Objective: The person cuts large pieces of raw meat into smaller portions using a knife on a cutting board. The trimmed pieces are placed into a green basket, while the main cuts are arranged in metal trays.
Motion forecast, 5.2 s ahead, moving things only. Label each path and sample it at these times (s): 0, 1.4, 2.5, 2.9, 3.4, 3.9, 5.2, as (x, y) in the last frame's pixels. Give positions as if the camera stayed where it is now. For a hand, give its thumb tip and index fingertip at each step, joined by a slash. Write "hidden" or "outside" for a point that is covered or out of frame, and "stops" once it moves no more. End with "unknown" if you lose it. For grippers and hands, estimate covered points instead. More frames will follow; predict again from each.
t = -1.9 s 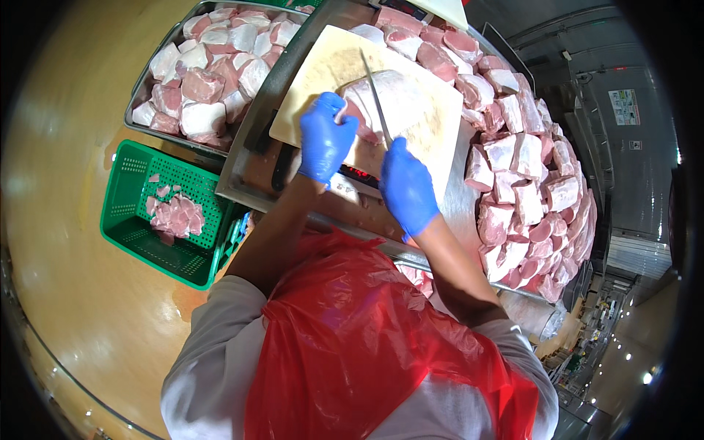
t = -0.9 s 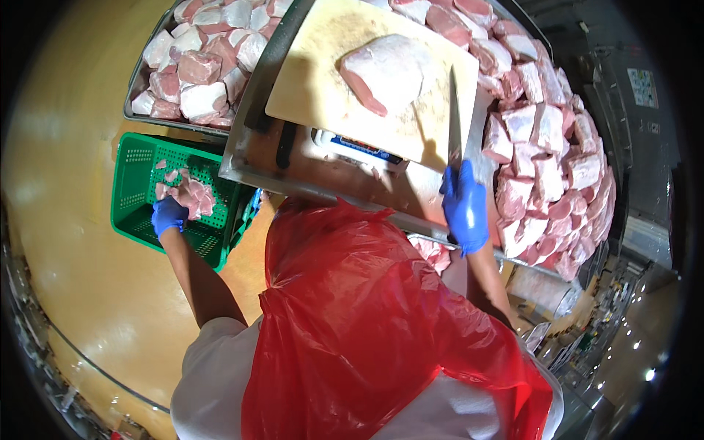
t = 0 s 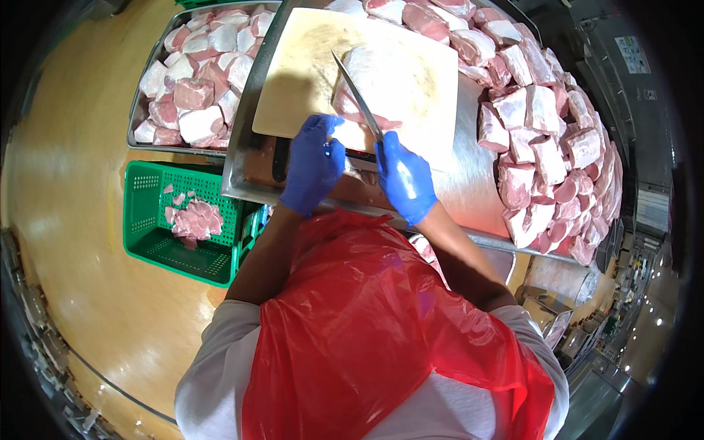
black-handled knife: (366, 112) (458, 149) (392, 114) (358, 101) (415, 127) (382, 117) (471, 99)
fat-capped pork loin chunk: (372, 88) (372, 88) (372, 88) (372, 88) (377, 87) (397, 78) (397, 78)
left hand: (329, 136)/(336, 119) (191, 199)/(186, 191) (337, 139)/(331, 110) (275, 125)/(275, 110) (355, 107)/(351, 102) (341, 124)/(337, 124) (212, 148)/(198, 129)
right hand: (381, 151)/(387, 147) (458, 182)/(463, 181) (401, 150)/(409, 148) (383, 139)/(385, 129) (431, 161)/(439, 160) (409, 135)/(408, 124) (468, 121)/(463, 124)

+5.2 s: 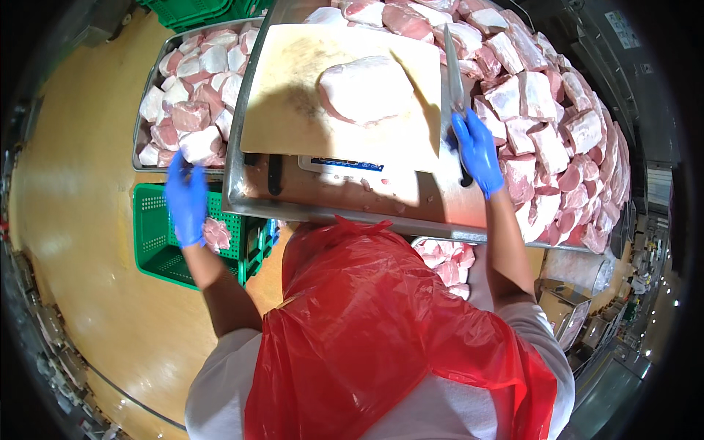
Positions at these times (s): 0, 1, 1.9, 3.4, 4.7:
black-handled knife: (455, 93) (341, 85) (319, 87) (462, 100) (361, 104)
left hand: (206, 168)/(191, 151) (321, 129)/(323, 116) (324, 117)/(324, 116) (193, 148)/(181, 125) (375, 67)/(389, 64)
right hand: (454, 117)/(451, 120) (361, 107)/(368, 105) (350, 111)/(356, 103) (456, 126)/(454, 134) (372, 125)/(379, 115)

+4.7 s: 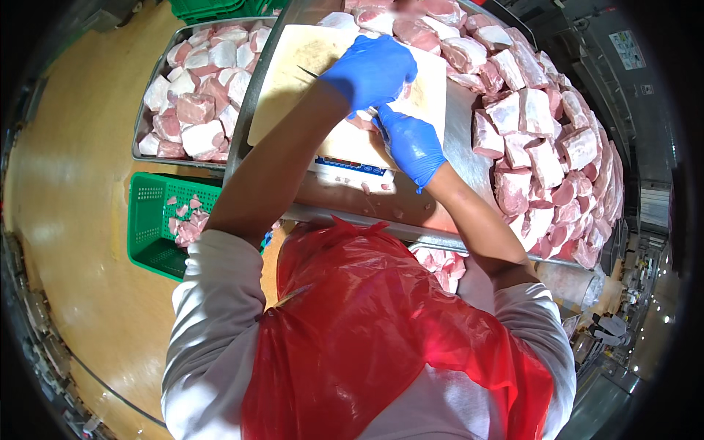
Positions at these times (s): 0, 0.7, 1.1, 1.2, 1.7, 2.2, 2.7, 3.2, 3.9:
black-handled knife: (368, 109) (412, 111) (346, 102) (369, 124) (465, 126) (392, 70) (409, 49) (505, 206) (482, 278)
fat-capped pork loin chunk: (380, 93) (372, 93) (372, 90) (372, 90) (372, 90) (356, 89) (182, 94) hidden hidden
left hand: (386, 74)/(398, 73) (364, 111)/(342, 103) (355, 121)/(344, 126) (348, 124)/(337, 129) (175, 217)/(159, 213) (313, 107)/(304, 86) (171, 109)/(175, 95) (403, 36)/(406, 19) (527, 130)/(545, 110)
right hand: (378, 130)/(385, 121) (426, 143)/(433, 141) (370, 133)/(376, 126) (388, 146)/(391, 138) (457, 137)/(450, 144) (388, 70)/(384, 81) (404, 64)/(381, 54) (495, 211)/(484, 208) (475, 281)/(468, 277)

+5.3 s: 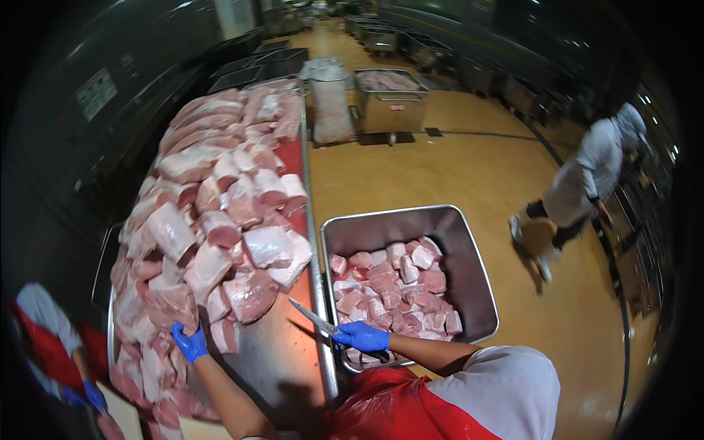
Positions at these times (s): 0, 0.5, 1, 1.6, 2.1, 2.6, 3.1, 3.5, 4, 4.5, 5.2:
black-handled knife: (328, 328) (285, 353) (267, 413) (225, 340) (250, 328) (231, 357) (247, 374) outside outside (252, 435) outside
fat-capped pork loin chunk: (172, 305) outside outside outside outside hidden outside stops
left hand: (181, 322)/(181, 321) outside outside outside outside unknown
right hand: (333, 337)/(336, 341) (294, 361)/(298, 365) (272, 414)/(277, 416) (233, 345)/(238, 342) (259, 334)/(263, 328) (245, 362)/(250, 363) (259, 381)/(268, 381) outside (309, 438)/(299, 437) (276, 436)/(278, 429) outside

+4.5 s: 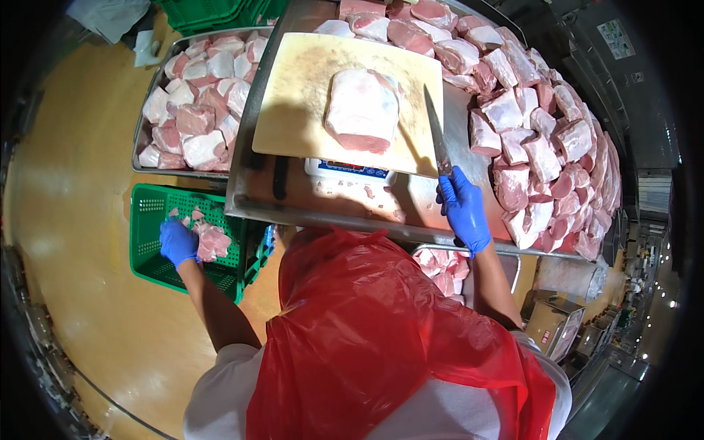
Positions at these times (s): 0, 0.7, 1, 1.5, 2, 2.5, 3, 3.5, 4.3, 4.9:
black-handled knife: (440, 148) (412, 142) (329, 101) (401, 150) (369, 156) (317, 87) (376, 181) (326, 214) (453, 180) (324, 98)
small pork trimming: hidden hidden hidden hidden (339, 132) (221, 148) hidden hidden hidden hidden
left hand: (186, 222)/(176, 215) (350, 136)/(342, 101) (326, 162)/(322, 148) (352, 131)/(346, 129) (339, 140)/(332, 143) (215, 160)/(213, 162) (251, 157)/(250, 147) (142, 200)/(136, 199) (340, 140)/(369, 138) (323, 131)/(320, 126)
right hand: (441, 179)/(440, 180) (417, 171)/(419, 168) (360, 135)/(361, 127) (419, 194)/(423, 185) (390, 186)/(391, 176) (335, 133)/(344, 122) (388, 219)/(396, 210) (372, 242)/(369, 228) (451, 201)/(449, 209) (340, 145)/(349, 132)

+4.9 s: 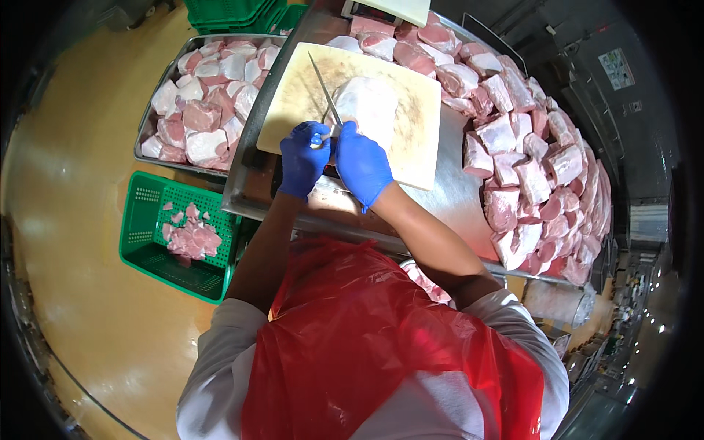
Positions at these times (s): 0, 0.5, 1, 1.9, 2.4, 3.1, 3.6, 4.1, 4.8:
black-handled knife: (331, 106) (381, 165) (360, 169) (416, 162) (335, 109) (383, 155) (351, 142) (430, 161) (431, 180)
small pork trimming: hidden hidden hidden hidden hidden hidden (321, 134) (223, 146) hidden
left hand: (327, 136)/(325, 131) (331, 131)/(328, 122) (313, 137)/(305, 133) (344, 131)/(368, 101) (337, 136)/(332, 141) (347, 152)/(344, 143) (319, 148)/(313, 139) (225, 152)/(221, 141) (336, 132)/(329, 109)
right hand: (342, 152)/(351, 140) (398, 208)/(404, 196) (383, 206)/(386, 198) (417, 189)/(422, 189) (361, 148)/(363, 138) (406, 184)/(410, 179) (370, 171)/(373, 161) (422, 190)/(426, 194) (420, 200)/(424, 201)

